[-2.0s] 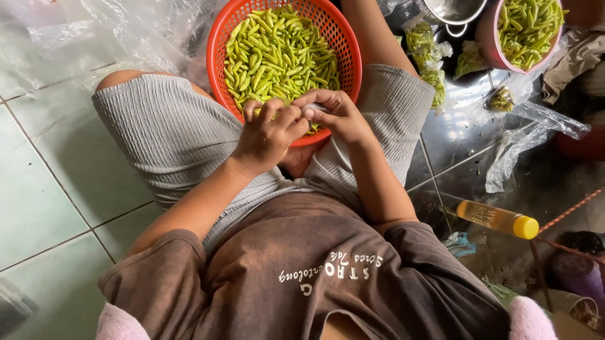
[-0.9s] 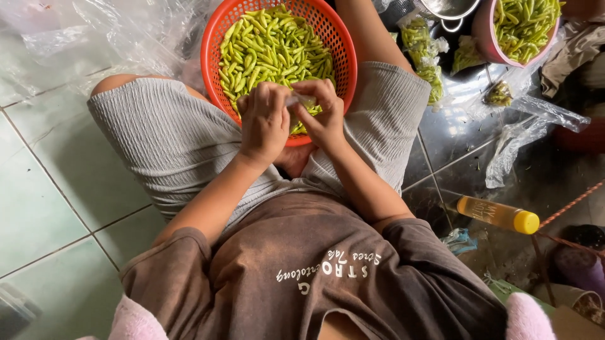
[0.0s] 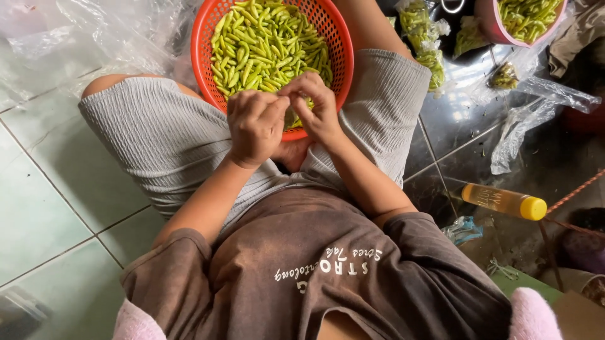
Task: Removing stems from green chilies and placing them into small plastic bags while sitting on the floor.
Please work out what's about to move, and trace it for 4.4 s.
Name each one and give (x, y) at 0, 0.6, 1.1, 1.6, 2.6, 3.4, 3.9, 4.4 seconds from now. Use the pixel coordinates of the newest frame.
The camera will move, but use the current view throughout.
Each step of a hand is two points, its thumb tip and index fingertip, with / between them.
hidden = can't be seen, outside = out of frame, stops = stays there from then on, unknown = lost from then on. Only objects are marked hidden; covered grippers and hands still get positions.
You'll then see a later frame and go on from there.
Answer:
orange plastic basket of green chilies: (272, 57) (277, 51) (273, 42) (248, 47) (262, 43) (257, 41) (256, 48) (254, 51)
small knotted bag of chilies: (293, 111) (449, 68) (468, 145) stops
left hand: (283, 103)/(289, 98) (301, 136)/(297, 117) (285, 120)/(284, 118) (283, 113)/(282, 111) (291, 116)/(294, 114) (298, 114)/(297, 109) (208, 24)/(201, 29) unknown
right hand: (294, 99)/(283, 95) (472, 49)/(464, 53) (472, 64)/(480, 61) (437, 56)/(453, 44) (302, 105)/(306, 88) (299, 96)/(297, 94) (300, 109)/(298, 101) (295, 114)/(295, 100)

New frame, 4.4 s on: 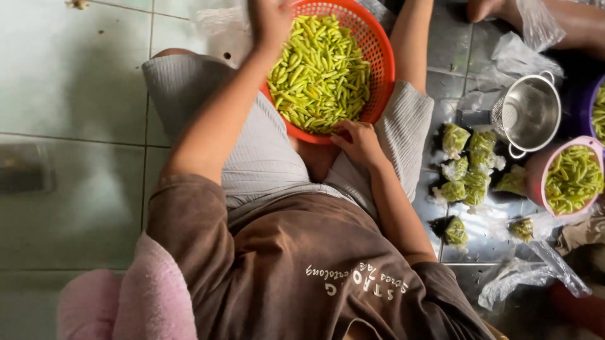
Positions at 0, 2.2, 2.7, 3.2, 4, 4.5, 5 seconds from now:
orange plastic basket of green chilies: (323, 71) (353, 71) stops
long clear plastic bag: hidden (326, 91) (327, 89) (323, 89) (323, 89) (321, 91) (375, 104)
right hand: (331, 138)/(336, 127) (358, 112)/(364, 100) (361, 111)/(362, 99) (363, 111)/(361, 101) (361, 115)/(360, 103) (356, 118)/(357, 97) (425, 140)/(412, 98)

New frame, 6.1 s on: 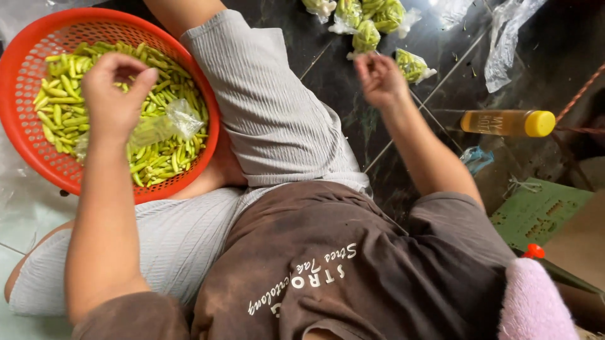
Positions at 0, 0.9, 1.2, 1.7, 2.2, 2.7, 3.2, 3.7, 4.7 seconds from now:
orange plastic basket of green chilies: (109, 104) (109, 104) (109, 104) (77, 84) (57, 86) (22, 89) stops
long clear plastic bag: (151, 128) (151, 128) (151, 128) (151, 128) (22, 109) outside (17, 61) outside (54, 56)
left hand: (151, 76)/(144, 69) (19, 92)/outside outside outside unknown
right hand: (377, 55)/(371, 56) (338, 34)/(324, 33) (346, 26)/(314, 17) outside (139, 69)/(85, 53) (122, 60)/(111, 44) (139, 52)/(125, 34) (133, 60)/(118, 41) (132, 50)/(128, 44)

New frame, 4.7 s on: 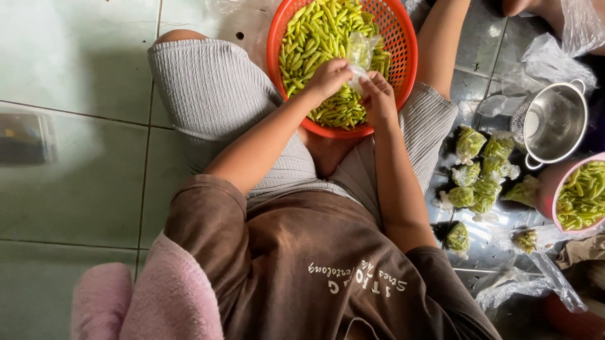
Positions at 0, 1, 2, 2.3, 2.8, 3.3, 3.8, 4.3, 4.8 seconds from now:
long clear plastic bag: (360, 59) (357, 64) (344, 66) (333, 60) (330, 42) (336, 48) (347, 53) stops
left hand: (351, 73)/(352, 77) (348, 79)/(351, 67) (345, 85)/(348, 84) (345, 82)/(351, 86) (325, 54)/(327, 50) (332, 57)/(334, 54) (336, 64)/(339, 64) stops
right hand: (364, 80)/(366, 75) (360, 82)/(364, 75) (359, 94)/(359, 78) (357, 74)/(355, 69) (315, 109)/(326, 78) (313, 120)/(322, 93) (325, 118)/(331, 91) (325, 130)/(328, 94) (345, 103)/(344, 89)

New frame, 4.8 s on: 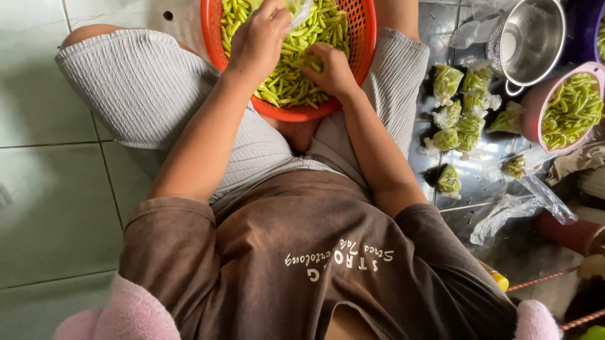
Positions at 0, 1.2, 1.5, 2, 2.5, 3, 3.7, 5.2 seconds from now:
long clear plastic bag: (297, 11) (293, 24) (293, 29) (295, 27) (301, 29) (302, 34) (305, 22) (314, 26)
handful of green chilies: (313, 62) (324, 60) (337, 29) (321, 29) (335, 28) (314, 32) (320, 14) (347, 19)
left hand: (282, 28)/(285, 24) (288, 47)/(292, 43) (286, 50)/(292, 50) (292, 45)/(292, 29) (293, 47)/(299, 34) (300, 56)/(301, 42) (300, 35)/(306, 29) (302, 44)/(305, 49)
right hand: (308, 70)/(304, 55) (320, 77)/(316, 50) (326, 47)/(326, 21) (314, 49)/(315, 4) (322, 32)/(326, 8) (322, 38)/(310, 17) (323, 34)/(330, 11) (339, 40)/(344, 7)

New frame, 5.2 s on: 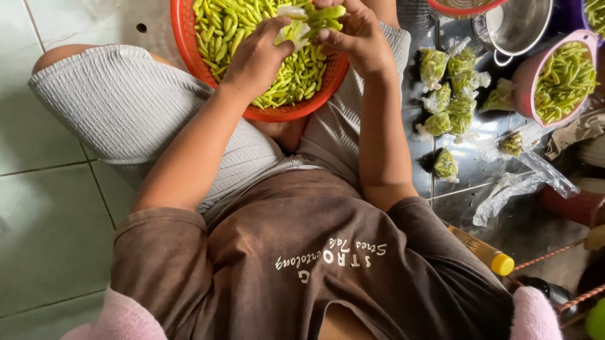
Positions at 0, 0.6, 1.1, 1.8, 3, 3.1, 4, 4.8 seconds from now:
long clear plastic bag: (294, 28) (292, 25) (289, 39) (284, 29) (283, 34) (284, 32) (288, 35) (288, 36)
handful of green chilies: (324, 18) (300, 26) hidden hidden hidden hidden hidden hidden
small tied packet of chilies: (437, 124) (437, 124) (437, 124) (434, 114) (436, 16) (435, 20) hidden hidden
red-rimmed beige strainer basket: (466, 4) (466, 4) (466, 4) (466, 4) (466, 4) (466, 4) (459, 10) (427, 20)
left hand: (284, 47)/(287, 51) (283, 46)/(283, 15) (291, 54)/(296, 29) (284, 50)/(285, 53) stops
right hand: (318, 40)/(319, 7) (306, 40)/(308, 19) (295, 43)/(293, 30) (413, 109)/(442, 94) (418, 23)/(455, 5) (417, 31)/(447, 17) (457, 23)/(473, 20) (469, 36)/(500, 27)

